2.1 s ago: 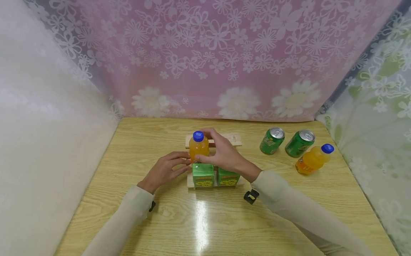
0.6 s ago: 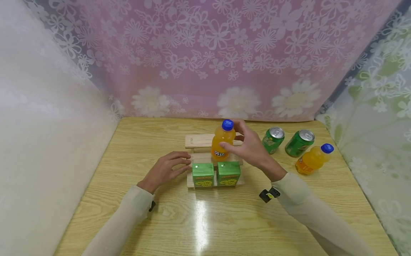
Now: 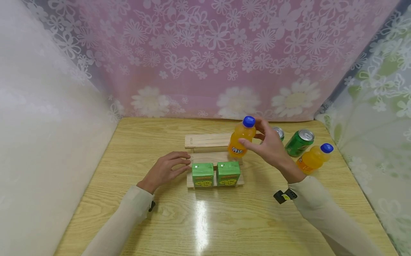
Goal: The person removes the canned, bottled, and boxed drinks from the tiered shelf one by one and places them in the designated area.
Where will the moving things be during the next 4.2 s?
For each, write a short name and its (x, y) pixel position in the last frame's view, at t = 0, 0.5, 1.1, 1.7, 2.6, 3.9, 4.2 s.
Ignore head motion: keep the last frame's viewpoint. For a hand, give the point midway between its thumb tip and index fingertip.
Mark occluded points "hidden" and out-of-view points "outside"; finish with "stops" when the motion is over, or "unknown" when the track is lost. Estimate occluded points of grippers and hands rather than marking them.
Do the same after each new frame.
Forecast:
orange soda bottle with blue cap: (241, 138) (254, 137) (267, 139) (279, 143) (289, 150) (284, 156) (285, 156)
right hand: (247, 130) (260, 130) (273, 132) (287, 137) (296, 142) (292, 150) (292, 145)

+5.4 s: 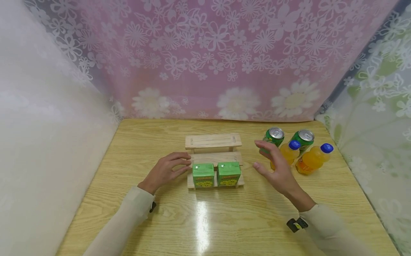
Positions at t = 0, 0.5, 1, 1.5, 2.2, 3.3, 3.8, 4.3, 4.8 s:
green drink carton: (229, 174) (229, 174) (229, 174) (229, 174) (229, 174) (240, 172) (257, 171) (277, 172) (293, 175)
right hand: (259, 153) (246, 166) (243, 171) (241, 169) (239, 171) (252, 169) (270, 169) (290, 172) (306, 174)

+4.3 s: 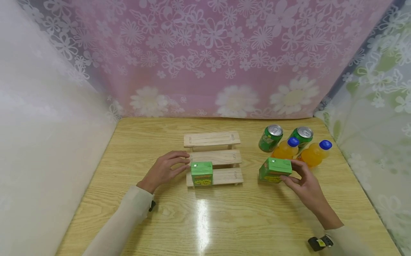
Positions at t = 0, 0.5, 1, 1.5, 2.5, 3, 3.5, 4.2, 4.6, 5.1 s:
green drink carton: (275, 170) (292, 173) (304, 174) (311, 176) stops
right hand: (289, 169) (305, 172) (316, 172) (322, 174) (326, 171) (322, 167) (310, 163) (278, 161) (261, 162) (240, 166)

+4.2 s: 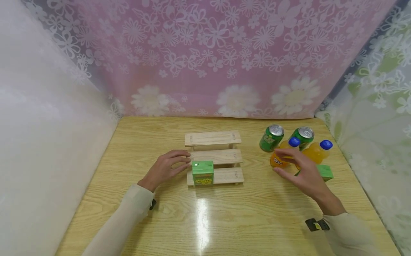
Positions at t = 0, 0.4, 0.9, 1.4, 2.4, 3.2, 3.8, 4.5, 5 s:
green drink carton: (203, 173) (203, 173) (203, 173) (203, 173) (204, 173) (235, 166) (258, 164) (270, 167) (273, 171)
right hand: (279, 161) (262, 162) (241, 166) (224, 168) (213, 169) (246, 164) (271, 163) (282, 165) (285, 168)

